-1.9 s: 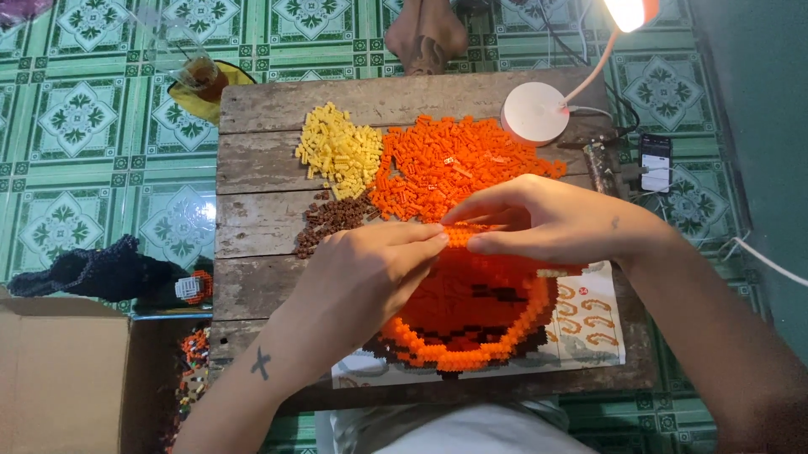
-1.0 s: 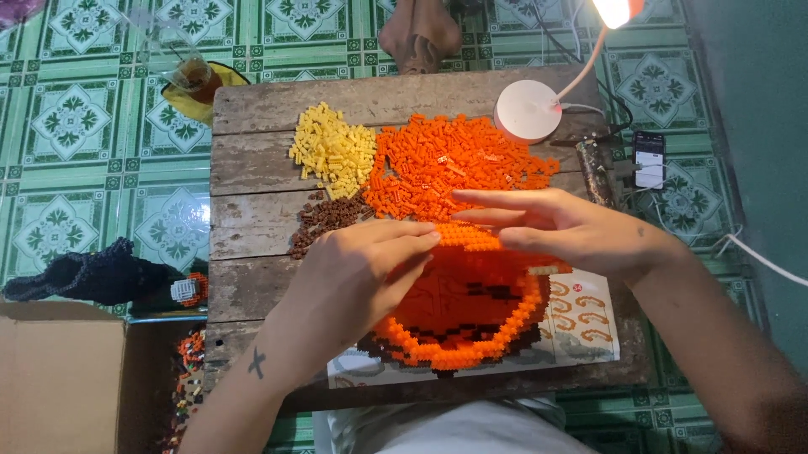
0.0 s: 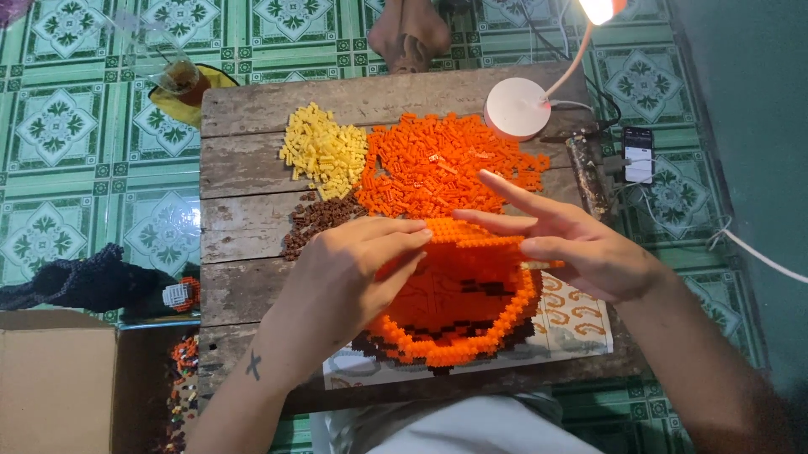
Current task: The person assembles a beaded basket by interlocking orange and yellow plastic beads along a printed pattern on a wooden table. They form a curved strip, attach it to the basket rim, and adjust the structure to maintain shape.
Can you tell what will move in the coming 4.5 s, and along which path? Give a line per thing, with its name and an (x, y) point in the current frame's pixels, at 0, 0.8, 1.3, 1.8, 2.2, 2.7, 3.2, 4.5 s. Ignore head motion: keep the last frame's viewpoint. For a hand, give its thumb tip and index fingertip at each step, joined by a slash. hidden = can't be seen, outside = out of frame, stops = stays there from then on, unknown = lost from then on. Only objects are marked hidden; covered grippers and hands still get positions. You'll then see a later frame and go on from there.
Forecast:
left hand: (413, 261)/(429, 234) (415, 264)/(430, 238) (412, 266)/(427, 238) (416, 265)/(430, 239) (421, 264)/(434, 227) (483, 335)/(466, 347) (488, 339)/(466, 350) (504, 323)/(482, 343)
right hand: (527, 252)/(486, 174) (556, 259)/(510, 192) (545, 272)/(511, 196) (531, 291)/(526, 172) (530, 297)/(537, 169) (530, 297)/(538, 176) stops

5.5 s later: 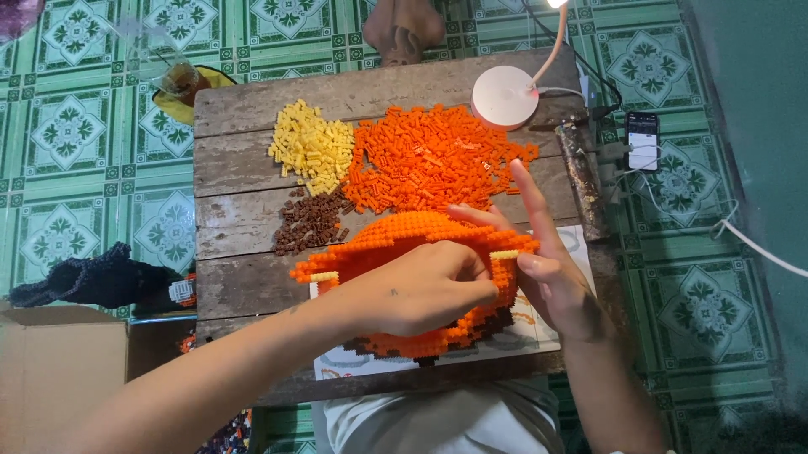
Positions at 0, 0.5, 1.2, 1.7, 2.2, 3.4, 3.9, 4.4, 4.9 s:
left hand: (487, 292)/(475, 308) (494, 280)/(474, 301) (490, 264)/(474, 296) (451, 316)/(439, 332) (441, 332)/(426, 339) (380, 344)/(381, 351) (378, 344)/(358, 343) (370, 334)/(377, 346) (373, 336)/(384, 336)

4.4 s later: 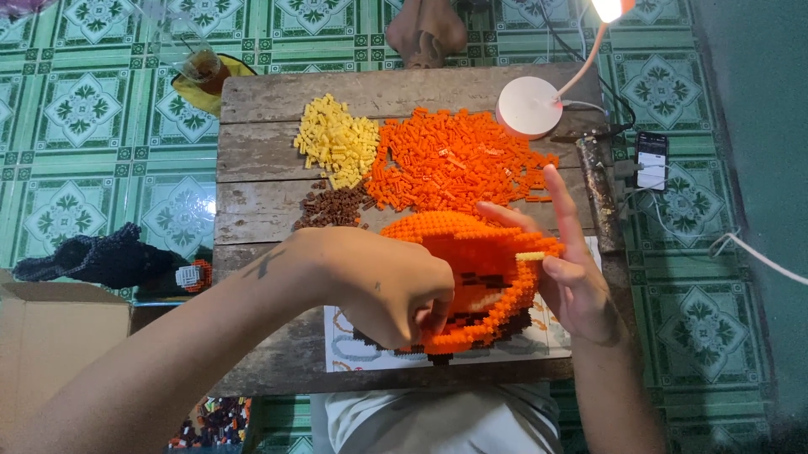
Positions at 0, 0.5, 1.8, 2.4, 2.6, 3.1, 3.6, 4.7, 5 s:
left hand: (398, 328)/(402, 340) (401, 329)/(409, 331) (394, 330)/(340, 250) (394, 328)/(343, 249) stops
right hand: (543, 271)/(544, 167) (547, 267)/(555, 160) (417, 334)/(432, 343) (411, 324)/(426, 334) (402, 317)/(417, 329) (395, 308)/(403, 318) (391, 299)/(404, 318) (386, 278)/(385, 293) (379, 278)/(392, 301)

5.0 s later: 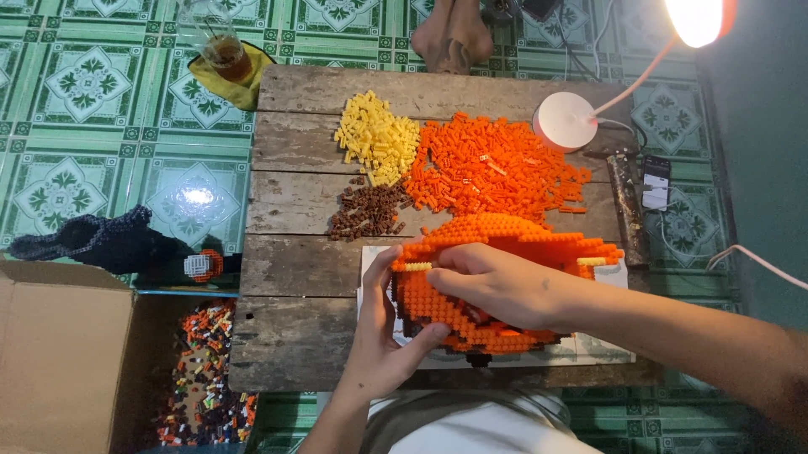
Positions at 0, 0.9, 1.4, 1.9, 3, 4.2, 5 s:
left hand: (447, 327)/(400, 248) (425, 284)/(423, 235) (423, 289)/(427, 240) (422, 277)/(427, 243) (443, 255)/(441, 244) (457, 260)/(469, 249) (468, 257)/(463, 252)
right hand: (432, 278)/(442, 303) (499, 248)/(481, 226) (499, 271)/(470, 246) (485, 265)/(470, 249) (477, 260)/(477, 245) (509, 261)/(492, 241) (538, 272)/(528, 239)

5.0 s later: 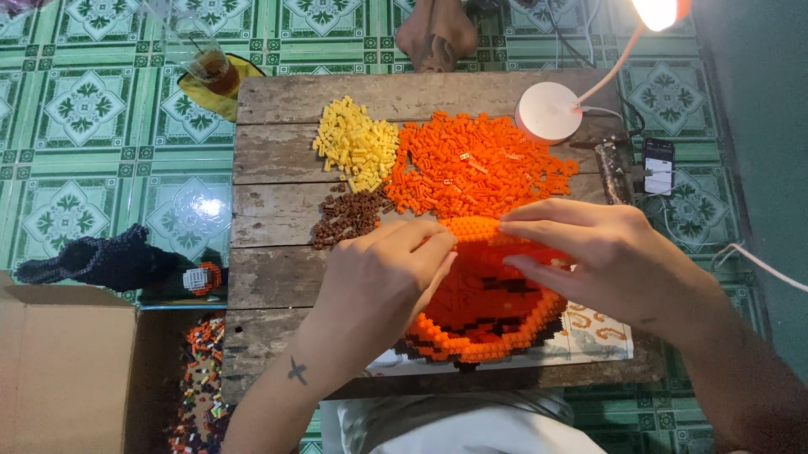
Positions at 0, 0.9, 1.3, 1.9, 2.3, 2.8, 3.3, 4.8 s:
left hand: (442, 254)/(435, 250) (437, 252)/(432, 265) (440, 256)/(448, 231) (447, 246)/(437, 250) (444, 242)/(443, 246) (444, 242)/(442, 251) (408, 336)/(371, 224) (411, 317)/(365, 251)
right hand: (517, 266)/(504, 234) (509, 254)/(504, 233) (510, 256)/(489, 238) (507, 257)/(488, 238) (512, 258)/(489, 240) (511, 260)/(485, 239) (574, 351)/(593, 221) (546, 334)/(553, 239)

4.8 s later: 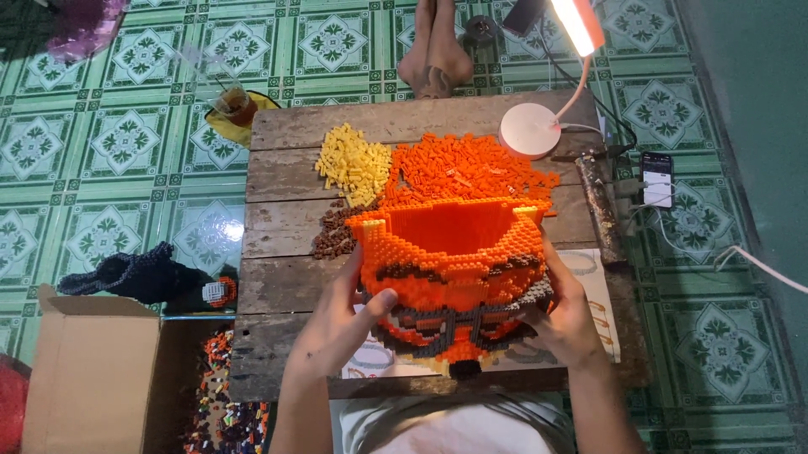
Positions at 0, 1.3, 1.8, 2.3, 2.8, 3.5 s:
orange hollow brick model (fox head basket): (454, 284) (399, 295) (384, 308) (369, 317) (387, 311) (435, 308)
left hand: (392, 296)/(361, 246) (330, 235)/(351, 219) (325, 242)/(347, 222) (317, 253)/(339, 225) (327, 234)/(353, 188) (388, 360)/(346, 256)
right hand: (515, 312)/(529, 230) (391, 416)/(394, 402) (339, 407)/(324, 427) (338, 401)/(319, 430) (398, 431)/(390, 421) (490, 377)/(503, 314)

